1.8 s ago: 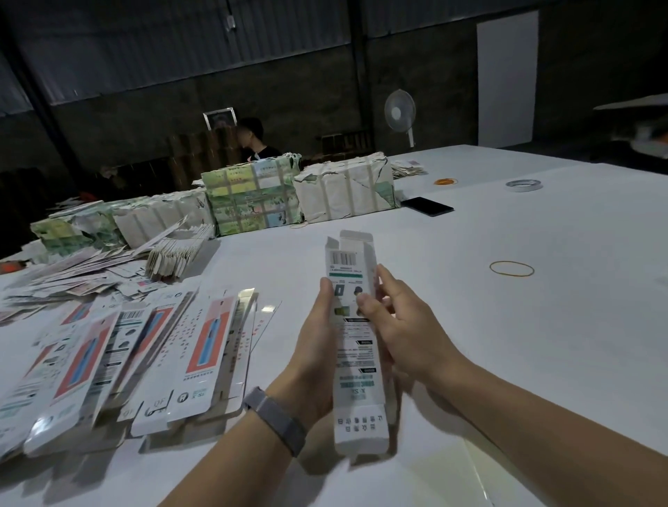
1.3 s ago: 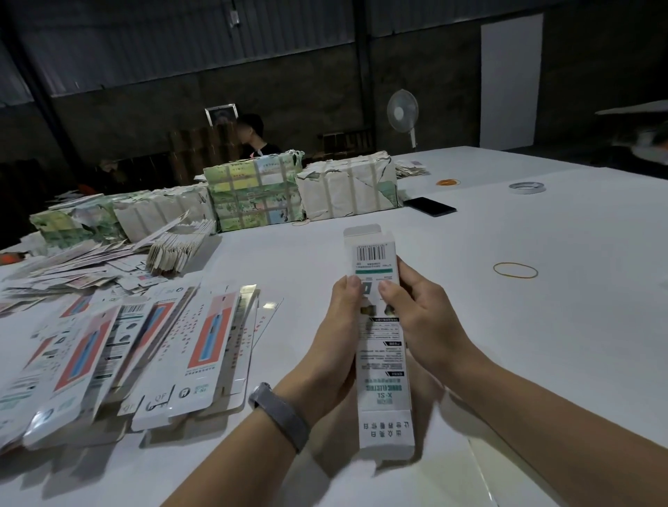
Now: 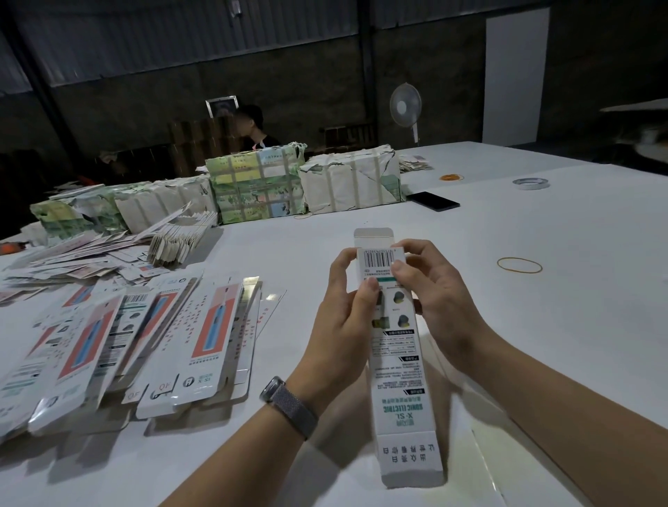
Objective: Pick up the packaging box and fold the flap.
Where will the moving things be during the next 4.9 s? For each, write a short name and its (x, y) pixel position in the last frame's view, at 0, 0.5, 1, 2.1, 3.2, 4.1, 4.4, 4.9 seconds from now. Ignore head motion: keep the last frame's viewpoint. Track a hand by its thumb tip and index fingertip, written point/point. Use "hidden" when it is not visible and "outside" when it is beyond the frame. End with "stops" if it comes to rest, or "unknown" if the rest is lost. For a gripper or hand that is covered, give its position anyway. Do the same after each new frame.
white toothbrush packaging box: (398, 358) (403, 364) (408, 376) (416, 380) (391, 369) outside outside outside
left hand: (375, 278)/(370, 247) (375, 284)/(371, 255) (391, 292)/(390, 257) (403, 298)/(389, 250) (374, 283)/(368, 253) (356, 275)/(359, 257) (373, 311)/(365, 276) (372, 316)/(387, 317)
right hand: (394, 261)/(386, 253) (396, 266)/(401, 246) (397, 264)/(397, 267) (404, 260)/(393, 266) (394, 261)/(394, 262) outside outside (446, 266)/(436, 258)

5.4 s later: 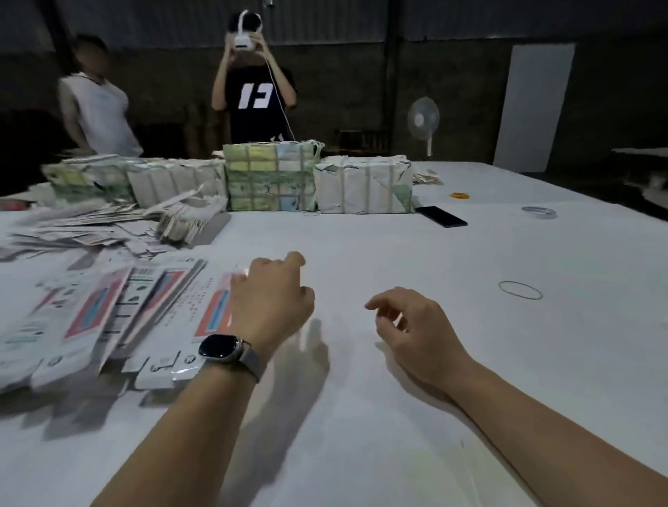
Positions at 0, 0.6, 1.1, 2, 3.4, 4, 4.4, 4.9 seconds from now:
white and pink toothbrush box: (200, 319) (197, 324) (389, 300) (383, 334) (385, 329) (397, 348) (395, 352) (398, 358)
left hand: (299, 284)/(299, 259) (270, 298)/(272, 271) (356, 290)/(345, 234) (355, 268)/(375, 277) (369, 269)/(373, 264) (370, 271)/(366, 246) (378, 277)/(372, 251) (384, 282)/(381, 258)
right hand: (380, 320)/(364, 311) (381, 319)/(364, 308) (379, 291)/(387, 249) (369, 285)/(368, 257) (378, 290)/(382, 253) (385, 278)/(400, 242) (396, 280)/(390, 258) (397, 276)/(393, 272)

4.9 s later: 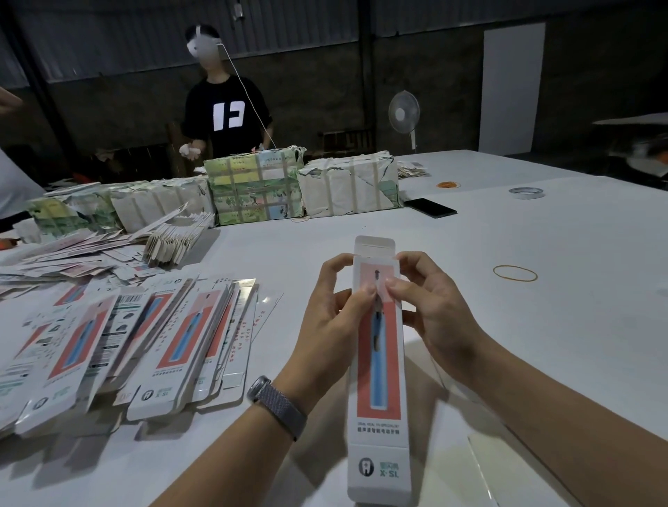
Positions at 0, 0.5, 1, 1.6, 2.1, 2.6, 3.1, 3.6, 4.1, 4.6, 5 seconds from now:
white and pink toothbrush box: (378, 364) (381, 366) (379, 369) (386, 381) (385, 381) (384, 385) (389, 390) (380, 379) (376, 379) (392, 354) outside
left hand: (372, 281)/(367, 258) (376, 278)/(355, 249) (375, 287)/(367, 261) (389, 295)/(385, 267) (397, 302)/(391, 264) (395, 303)/(392, 259) (390, 305)/(390, 268) (374, 287)/(373, 264) (370, 286)/(368, 261) (361, 275)/(347, 248) (376, 304)/(374, 255)
right hand: (385, 274)/(382, 270) (385, 273)/(396, 248) (387, 277)/(379, 262) (385, 271)/(383, 275) (391, 267)/(387, 272) (399, 268)/(388, 270) (396, 274)/(389, 279) (388, 274)/(388, 262) (387, 279)/(391, 273) (353, 310)/(356, 256) (598, 269)/(593, 219)

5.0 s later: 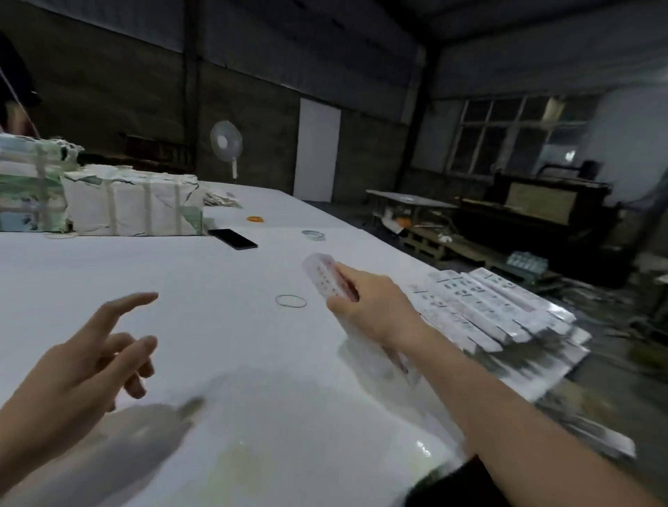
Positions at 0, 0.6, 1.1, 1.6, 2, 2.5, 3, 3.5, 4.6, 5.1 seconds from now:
white and pink toothbrush box: (360, 319) (478, 303) hidden hidden hidden hidden hidden hidden hidden hidden
white and pink toothbrush box: outside outside outside outside outside (92, 318) (105, 352) (75, 358) (90, 364) (68, 378)
left hand: (130, 339)/(141, 286) (141, 380)/(154, 366) (111, 357)/(134, 347) outside outside (84, 298)/(72, 257) (74, 289)/(151, 288) (74, 288)/(151, 305) (111, 301)/(123, 294) (92, 289)/(91, 263)
right hand: (328, 297)/(330, 261) (414, 285)/(411, 275) (142, 336)/(134, 323) (153, 347)/(134, 346) (150, 350)/(130, 347) (137, 306)/(125, 290) (150, 301)/(153, 279) (100, 340)/(112, 286) (145, 309)/(136, 272) (123, 323)/(138, 273)

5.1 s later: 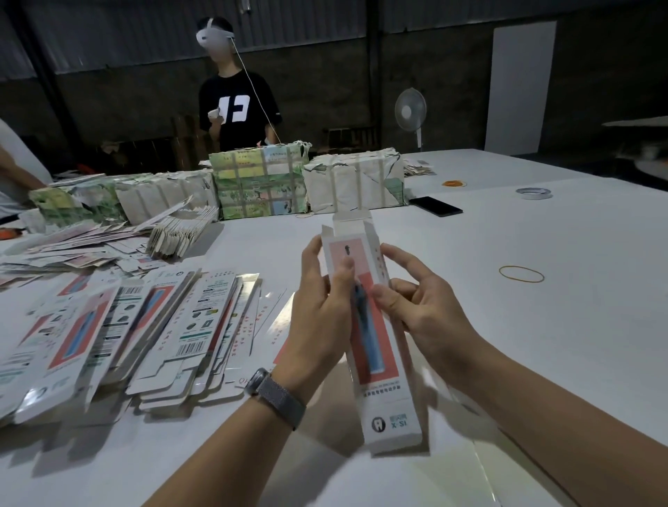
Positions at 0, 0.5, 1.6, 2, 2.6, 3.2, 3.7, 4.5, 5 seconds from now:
white and pink toothbrush box: (367, 332) (389, 354) (394, 368) (400, 374) (396, 379) (384, 369) (384, 365) (418, 296) outside
left hand: (350, 254)/(344, 232) (375, 270)/(370, 244) (390, 283)/(378, 256) (398, 285)/(390, 254) (407, 299)/(392, 254) (384, 283)/(377, 255) (382, 281)/(370, 251) (351, 265)/(337, 247) unknown
right hand: (375, 286)/(377, 240) (394, 256)/(384, 238) (399, 253)/(393, 265) (388, 260)/(392, 265) (401, 258)/(397, 264) (400, 265)/(394, 252) (396, 266)/(394, 259) (401, 300)/(400, 254) outside

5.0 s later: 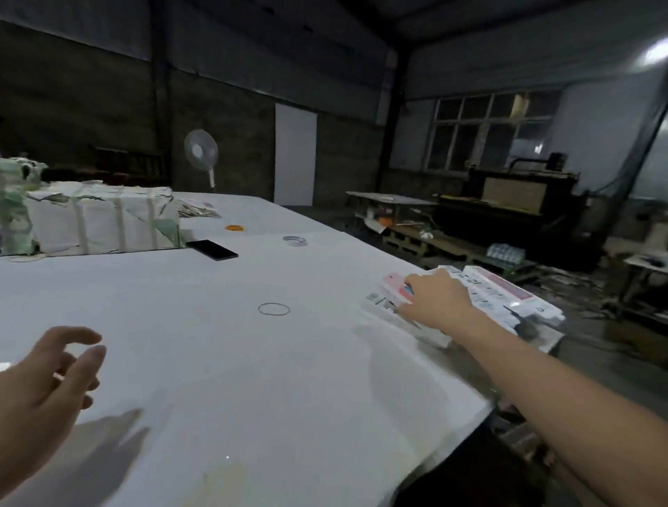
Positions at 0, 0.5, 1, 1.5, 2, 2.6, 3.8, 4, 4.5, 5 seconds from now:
white and pink toothbrush box: (428, 303) (445, 295) hidden hidden hidden hidden hidden hidden hidden hidden
white and pink toothbrush box: outside outside outside outside (92, 353) (59, 376) (91, 389) (59, 412) (63, 430) (91, 440)
right hand: (400, 301)/(411, 291) (362, 290)/(356, 276) (110, 369)/(100, 350) (120, 377)/(101, 363) (120, 331)/(100, 313) (91, 350)/(117, 298) (143, 326)/(142, 294) (116, 336)/(113, 303) (110, 343)/(107, 312) (144, 331)/(130, 336)

